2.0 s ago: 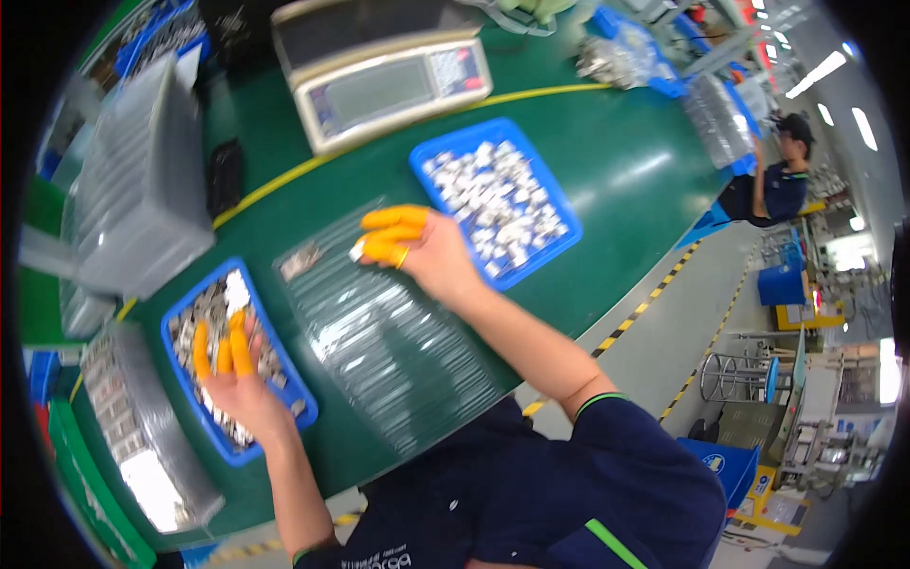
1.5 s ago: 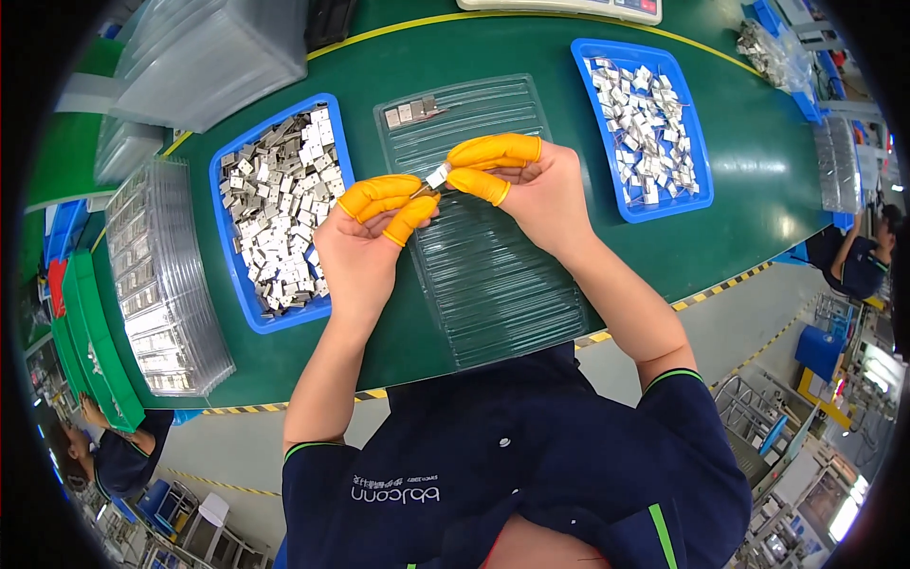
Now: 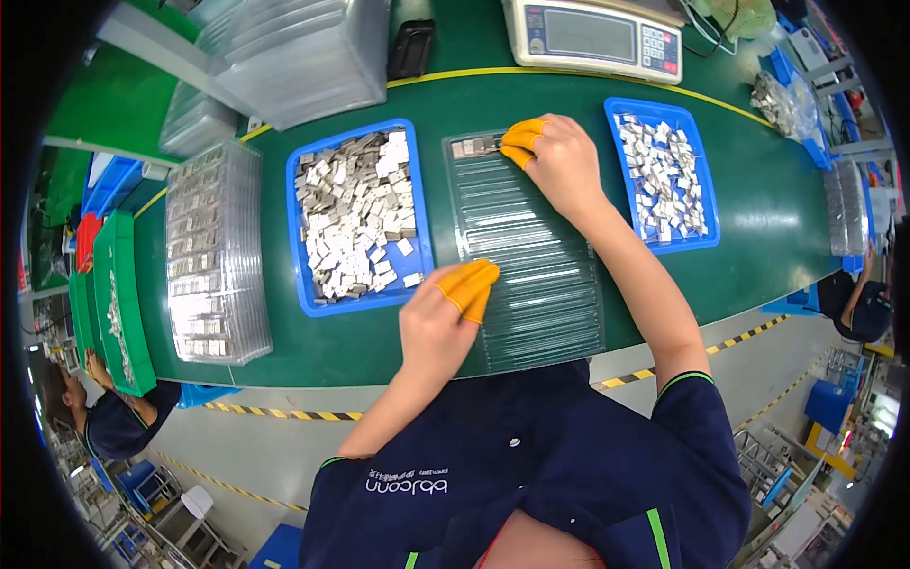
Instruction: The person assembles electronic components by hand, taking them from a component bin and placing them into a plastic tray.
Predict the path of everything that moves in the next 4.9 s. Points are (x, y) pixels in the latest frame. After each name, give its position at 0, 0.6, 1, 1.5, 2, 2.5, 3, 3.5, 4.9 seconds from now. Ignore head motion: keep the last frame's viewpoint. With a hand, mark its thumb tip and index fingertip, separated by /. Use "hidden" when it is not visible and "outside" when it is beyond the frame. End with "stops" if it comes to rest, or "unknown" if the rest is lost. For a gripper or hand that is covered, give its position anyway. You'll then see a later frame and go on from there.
small metal shell: hidden hidden hidden hidden (386, 158) (485, 204) (520, 231) (522, 240) (513, 143)
white component with wire leads: hidden hidden hidden hidden (659, 152) (592, 169) (542, 216) (539, 239) hidden
left hand: (477, 289)/(488, 269) (418, 267)/(418, 245) (397, 172)/(383, 148) (397, 184)/(391, 166) (380, 178)/(373, 163) (488, 226)/(490, 199) (520, 244)/(515, 225) (520, 255)/(516, 235) (405, 273)/(397, 253)
right hand: (518, 146)/(520, 138) (604, 147)/(600, 131) (649, 170)/(659, 149) (649, 164)/(658, 148) (659, 160)/(670, 149) (599, 179)/(600, 147) (554, 217)/(545, 200) (550, 248)/(544, 232) (530, 153)/(533, 126)

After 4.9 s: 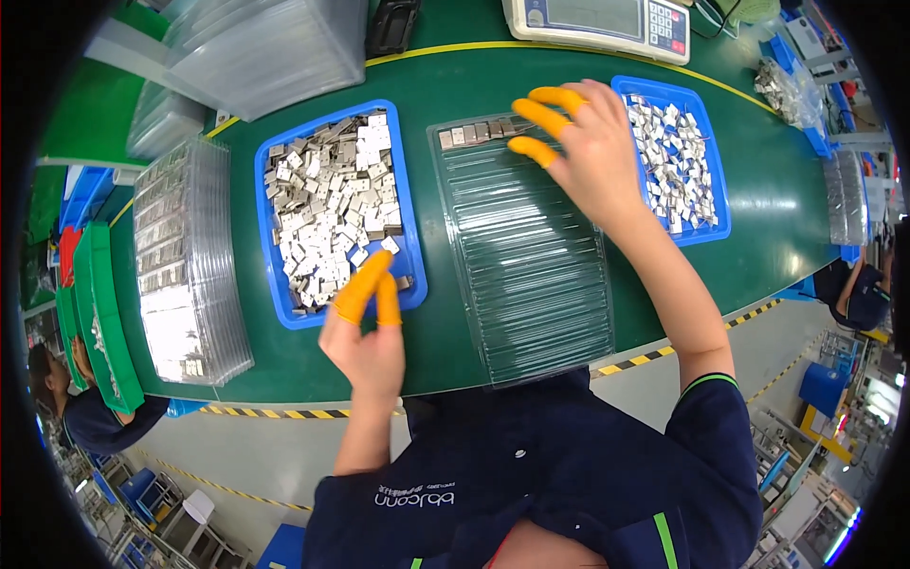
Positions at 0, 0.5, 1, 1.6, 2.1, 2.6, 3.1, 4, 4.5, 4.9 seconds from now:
small metal shell: hidden (389, 242) (371, 242) (506, 258) (552, 250) (574, 249) (570, 315) (517, 128) (513, 127) (523, 129)
white component with wire leads: hidden hidden (685, 177) (633, 202) (600, 239) (578, 244) (567, 317) hidden hidden hidden
left hand: (389, 282)/(378, 260) (382, 258)/(361, 247) (374, 259)/(356, 249) (505, 267)/(494, 239) (542, 260)/(542, 232) (551, 268)/(559, 235) (545, 321)/(553, 299) (522, 194)/(498, 130) (526, 205)/(499, 136) (354, 219)/(339, 177)
right hand: (527, 139)/(531, 108) (674, 201)/(684, 187) (691, 190)/(700, 178) (627, 221)/(643, 191) (604, 255)/(606, 232) (586, 256)/(590, 238) (572, 326)/(558, 283) (539, 131)/(538, 118) (531, 140)/(530, 126) (667, 171)/(674, 159)

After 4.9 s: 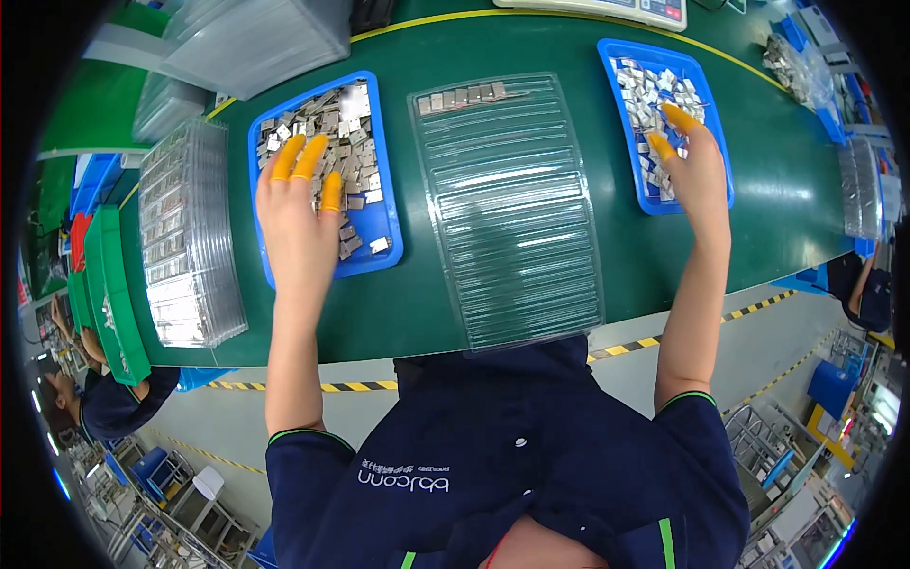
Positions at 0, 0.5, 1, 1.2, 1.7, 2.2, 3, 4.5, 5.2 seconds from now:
small metal shell: hidden (359, 164) (360, 174) (364, 184) (408, 199) (495, 183) (511, 192) (495, 194) (481, 223)
white component with wire leads: hidden (660, 135) (662, 143) (677, 146) (614, 150) (513, 186) (526, 195) (503, 193) hidden
left hand: (337, 184)/(319, 145) (351, 174)/(336, 160) (348, 186)/(344, 165) (353, 193)/(346, 175) (395, 199)/(376, 171) (481, 194)/(465, 163) (497, 203)/(487, 177) (490, 223)/(485, 192) (470, 229)/(462, 216)
right hand: (662, 136)/(671, 125) (665, 147)/(675, 142) (669, 155)/(667, 141) (684, 158)/(683, 141) (620, 162)/(624, 137) (535, 194)/(532, 166) (542, 205)/(540, 178) (511, 206)/(509, 187) (497, 229)/(486, 211)

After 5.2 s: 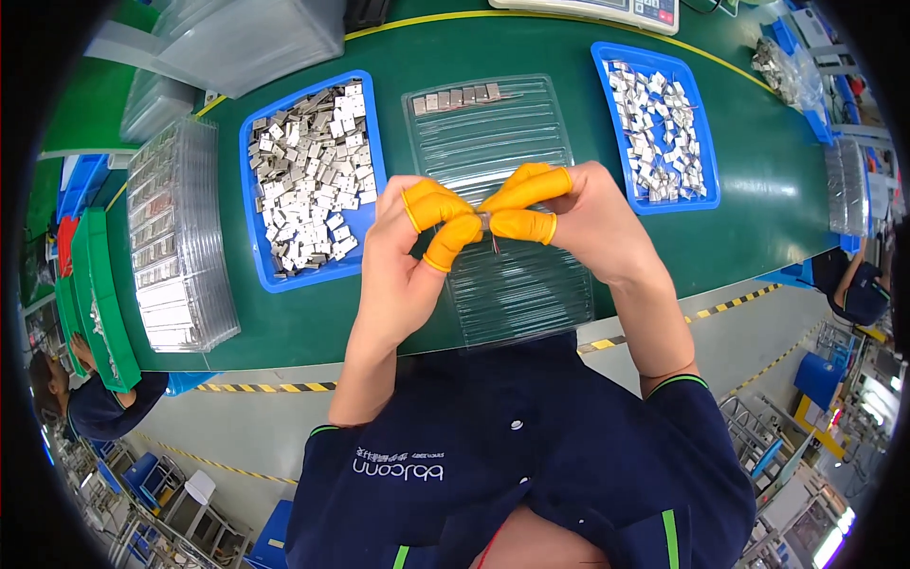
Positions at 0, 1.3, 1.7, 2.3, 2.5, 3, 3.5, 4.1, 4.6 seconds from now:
small metal shell: (483, 222) (508, 89) stops
small metal shell: hidden hidden hidden (347, 178) (339, 167) (461, 200) (510, 203) (519, 224) (519, 241)
white component with wire leads: hidden hidden hidden (651, 148) (681, 139) (574, 164) (519, 196) (530, 221) hidden
left hand: (471, 228)/(463, 215) (274, 292)/(275, 264) (313, 231)/(300, 212) (342, 191)/(329, 176) (336, 188)/(329, 161) (454, 216)/(448, 187) (498, 218)/(496, 190) (495, 240)/(506, 214) (500, 248)/(509, 229)
right hand: (498, 228)/(487, 210) (538, 105)/(537, 94) (651, 167)/(655, 145) (654, 158)/(663, 147) (677, 148)/(687, 138) (585, 177)/(584, 141) (536, 199)/(536, 175) (547, 227)/(550, 206) (525, 247)/(523, 229)

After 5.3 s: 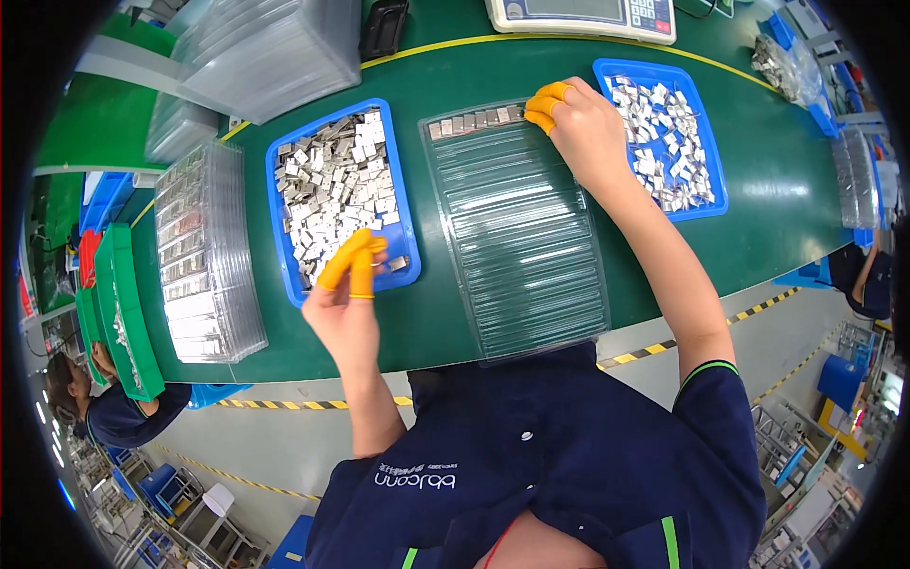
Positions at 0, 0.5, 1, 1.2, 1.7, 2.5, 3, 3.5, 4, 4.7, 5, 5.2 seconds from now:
small metal shell: hidden hidden (368, 215) (348, 202) (462, 195) (500, 217) (533, 255) (515, 218) (524, 214) (551, 239) (502, 135) (519, 134)
white component with wire leads: hidden hidden (645, 162) (670, 149) (538, 197) (518, 218) hidden hidden hidden hidden hidden hidden
left hand: (365, 256)/(360, 233) (355, 242)/(338, 226) (352, 225)/(341, 210) (341, 213)/(330, 205) (460, 212)/(447, 179) (490, 235)/(487, 207) (518, 270)/(520, 239) (500, 227)/(502, 203) (514, 228)/(508, 202) (532, 251)/(535, 223) (492, 140)/(488, 124) (502, 134)/(497, 112)
right hand: (547, 114)/(538, 105) (649, 146)/(647, 125) (658, 173)/(663, 159) (671, 158)/(678, 144) (557, 195)/(552, 164) (537, 225)/(539, 207) (538, 264)/(535, 246) (532, 233)/(540, 211) (556, 214)/(541, 199) (563, 261)/(553, 249) (561, 164)/(570, 136) (551, 152)/(550, 128)

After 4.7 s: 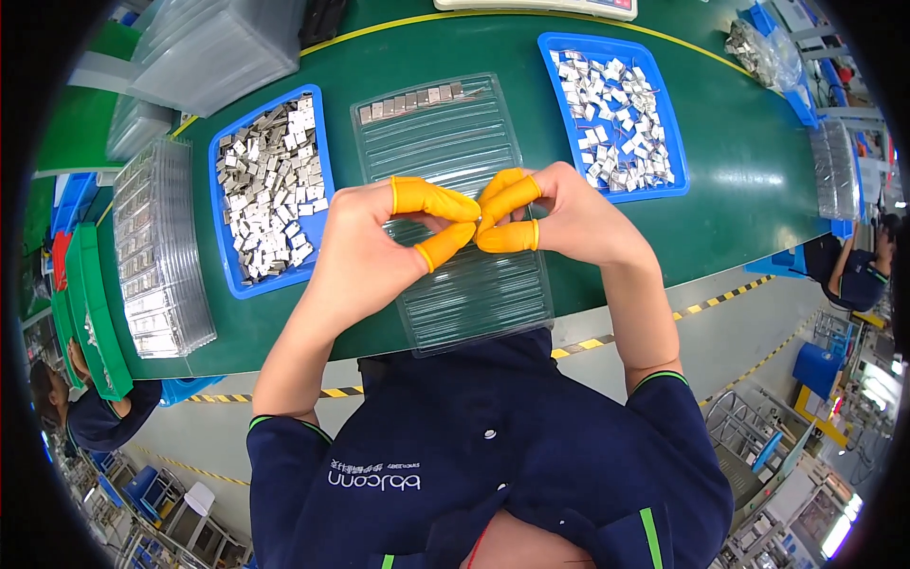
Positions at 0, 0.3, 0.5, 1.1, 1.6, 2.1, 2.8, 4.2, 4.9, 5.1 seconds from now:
small metal shell: (476, 220) (425, 113) (439, 109) (480, 84) (478, 86) (475, 83) stops
left hand: (456, 234)/(459, 204) (412, 118)/(412, 102) (420, 111)/(419, 89) (498, 159)/(460, 92) (500, 168)/(463, 100) (499, 158)/(471, 95) (326, 259)/(319, 220) (286, 255)/(276, 238) (264, 247)/(247, 243) (271, 246)/(256, 238)
right hand: (490, 244)/(481, 231) (484, 138)/(494, 108) (476, 127)/(473, 101) (514, 96)/(504, 78) (515, 100)/(505, 84) (525, 104)/(522, 91) (610, 150)/(627, 129) (536, 193)/(547, 164) (482, 200)/(492, 159) (476, 201)/(488, 162)

